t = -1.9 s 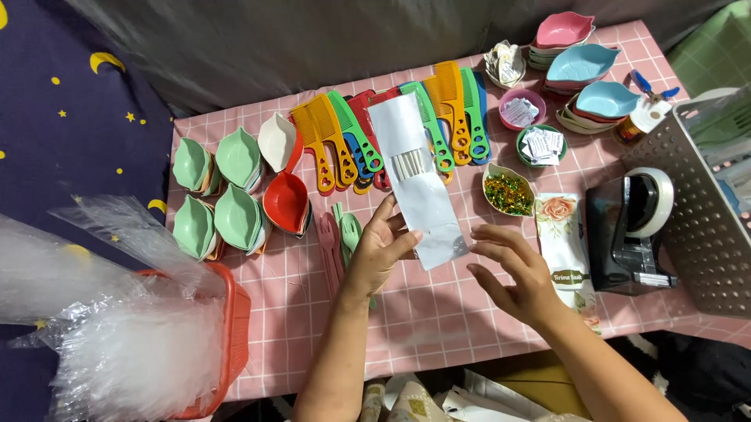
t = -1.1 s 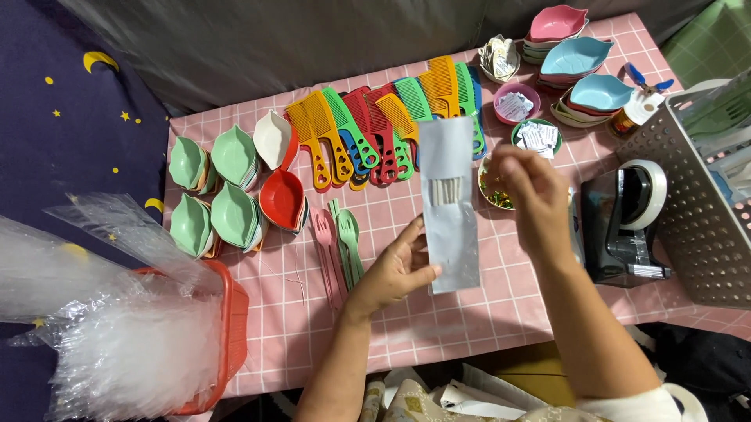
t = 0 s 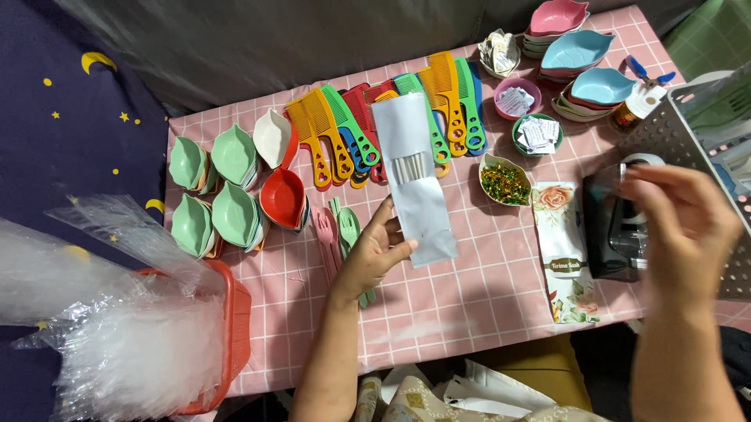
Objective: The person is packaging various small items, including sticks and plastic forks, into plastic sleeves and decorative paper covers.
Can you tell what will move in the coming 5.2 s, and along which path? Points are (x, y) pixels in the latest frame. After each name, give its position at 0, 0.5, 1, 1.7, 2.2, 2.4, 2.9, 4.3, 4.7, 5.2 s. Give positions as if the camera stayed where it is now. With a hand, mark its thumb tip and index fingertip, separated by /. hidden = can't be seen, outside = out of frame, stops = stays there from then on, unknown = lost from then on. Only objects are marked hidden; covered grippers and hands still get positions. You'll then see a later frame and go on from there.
white cutlery packet with blue card: (414, 179) (419, 175) (416, 177) (424, 179) (427, 180) (424, 179) (424, 179) (437, 180) (442, 187) (425, 210)
left hand: (418, 242)/(409, 194) (425, 241)/(411, 187) (420, 244)/(410, 190) (427, 245)/(418, 193) (429, 245)/(421, 193) (428, 246)/(418, 192) (429, 245)/(421, 194) (444, 265)/(436, 203) (444, 270)/(440, 216) (427, 272)/(414, 209)
right hand: (632, 182)/(638, 171) (734, 242)/(737, 246) (656, 254)/(648, 257) (654, 257)/(647, 253) (665, 278)/(661, 276) (659, 280)/(651, 284) (648, 278)/(642, 279) (464, 263)/(462, 255) (462, 263)/(495, 231) (469, 276)/(461, 256)

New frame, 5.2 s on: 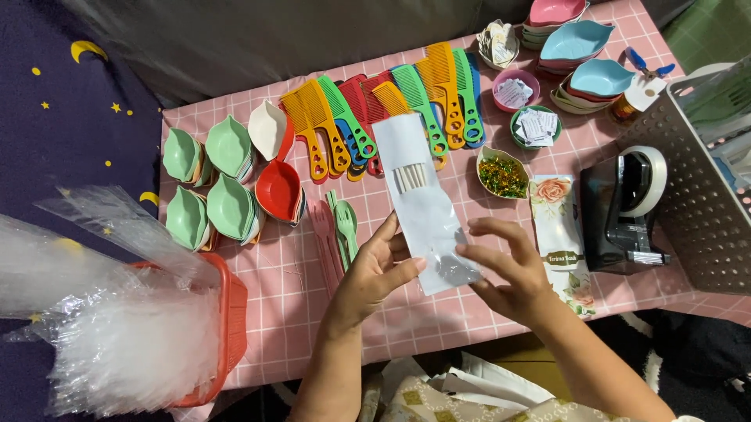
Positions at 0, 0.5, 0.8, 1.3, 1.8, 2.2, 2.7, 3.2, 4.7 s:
white cutlery packet with blue card: (422, 202) (433, 231) (426, 236) (421, 217) (370, 159) (369, 155) (369, 147) (372, 148) (439, 199)
left hand: (424, 264)/(412, 200) (406, 198)/(408, 188) (397, 180)/(397, 171) (426, 226)/(422, 205) (388, 186)/(375, 166) (395, 189)/(385, 176) (395, 187)/(384, 165) (398, 191)/(390, 171) (425, 244)/(420, 236)
right hand: (467, 268)/(459, 248) (432, 200)/(436, 204) (424, 159)/(423, 182) (441, 151)/(431, 158) (401, 214)/(399, 206) (398, 208)/(396, 204) (395, 218)/(394, 187) (401, 190)/(401, 198) (462, 151)/(470, 162)

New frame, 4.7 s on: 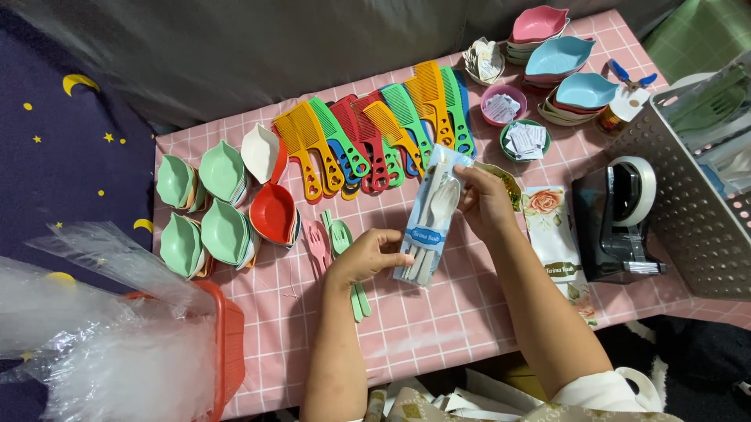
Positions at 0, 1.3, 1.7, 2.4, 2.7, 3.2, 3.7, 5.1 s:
white cutlery packet with blue card: (433, 217) outside (736, 98) (725, 97) stops
rose-print paper card: (556, 252) (556, 252) (556, 252) (556, 252) (556, 252) (556, 252) (556, 252) (415, 201)
left hand: (421, 263)/(416, 255) (348, 202)/(359, 199) (351, 203)/(362, 199) (355, 203)/(366, 200) (352, 203)/(365, 199) (353, 203)/(366, 200) (351, 204)/(364, 200) (388, 227)/(401, 214)
right hand: (454, 168)/(462, 179) outside outside/(745, 99) outside outside outside/(746, 120) (737, 188)/(732, 170) (426, 264)/(450, 236)

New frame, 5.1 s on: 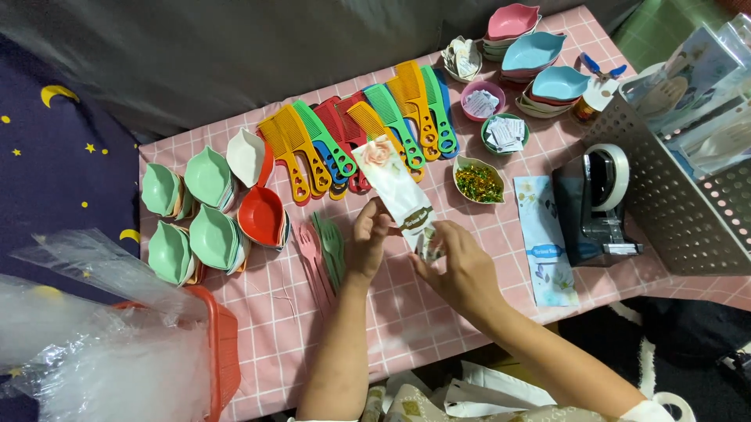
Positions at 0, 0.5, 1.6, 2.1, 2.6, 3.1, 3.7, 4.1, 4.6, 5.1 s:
rose-print paper card: (399, 197) (382, 196) (372, 170) (364, 201) (401, 220) (411, 241) (399, 226) (405, 229) (399, 223) (399, 223)
left hand: (373, 222)/(386, 210) (381, 196)/(378, 200) (375, 199)/(370, 204) (351, 190)/(343, 206) (391, 212)/(391, 212) (392, 213)/(386, 214) (375, 202)/(373, 206) (394, 212)/(383, 216) (287, 216)/(279, 199) (70, 305)/(37, 277)
right hand: (413, 257)/(434, 228) (387, 187)/(391, 194) (389, 196)/(393, 203) (386, 216)/(392, 220) (391, 190)/(408, 208) (404, 179)/(404, 180) (394, 198)/(398, 202) (396, 193)/(400, 204) (395, 194)/(405, 206) (398, 197)/(392, 199)

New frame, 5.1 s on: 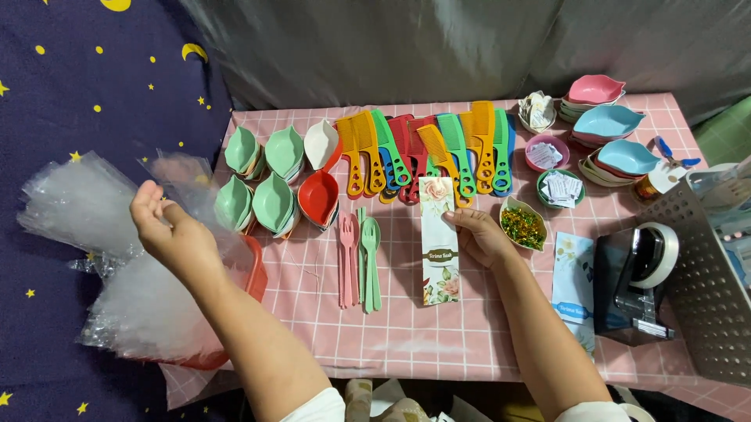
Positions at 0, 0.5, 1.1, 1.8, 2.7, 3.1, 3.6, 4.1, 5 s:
rose-print paper card: (439, 241) (439, 241) (461, 199) (529, 113) (498, 129) (473, 145) (448, 160) (429, 174) (434, 192)
clear plastic sleeve: (197, 202) (207, 203) (395, 186) (407, 262) (414, 265) (415, 268) (421, 273) stops
left hand: (166, 214)/(152, 184) (182, 192)/(182, 192) (369, 171)/(359, 154) (421, 204)/(423, 207) (423, 207)/(425, 211) (425, 208)/(428, 213) (412, 199)/(454, 212) (396, 195)/(443, 202) (439, 231)/(445, 215)
right hand: (446, 217)/(440, 217) (446, 217)/(441, 218) (481, 195)/(482, 195) (553, 120)/(562, 111) (523, 127)/(525, 112) (489, 138)/(492, 122) (448, 170)/(461, 134) (430, 196)/(431, 173) (444, 163)/(449, 146)

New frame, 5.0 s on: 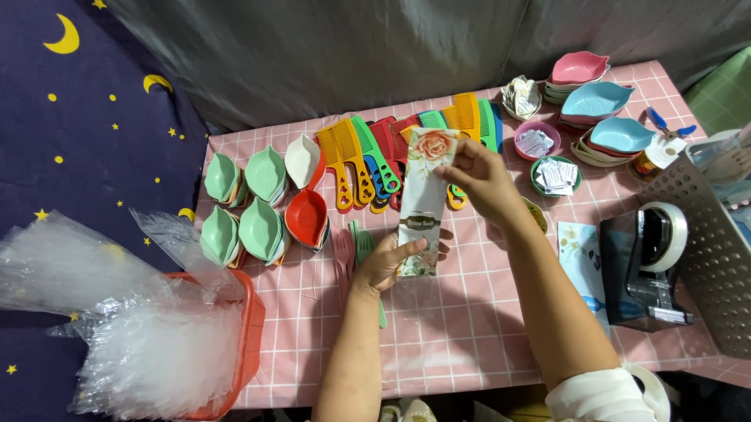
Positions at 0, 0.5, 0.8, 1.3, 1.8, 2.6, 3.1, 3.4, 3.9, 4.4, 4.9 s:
rose-print paper card: (425, 203) (418, 233) (425, 217) (422, 237) (425, 240) (425, 237) (424, 238) (424, 237) (425, 237) (302, 237) (299, 236)
clear plastic sleeve: (418, 293) (419, 294) (419, 282) (423, 285) (427, 280) (429, 273) (428, 273) (427, 272) (428, 272) (316, 258) (313, 256)
left hand: (434, 243)/(440, 224) (395, 211)/(394, 196) (393, 214)/(440, 217) (391, 204)/(447, 223) (400, 205)/(452, 233) (404, 204)/(450, 228) (403, 208)/(449, 228) (403, 209)/(448, 227) (405, 208)/(451, 231) (276, 224)/(325, 234) (272, 224)/(307, 228)
right hand: (431, 172)/(434, 153) (428, 201)/(419, 177) (439, 184)/(436, 161) (433, 207)/(428, 185) (449, 188)/(448, 173) (537, 174)/(536, 172) (534, 176)/(532, 173) (534, 177)/(531, 173) (529, 178)/(526, 176) (431, 238)/(421, 233) (368, 279)/(358, 272)

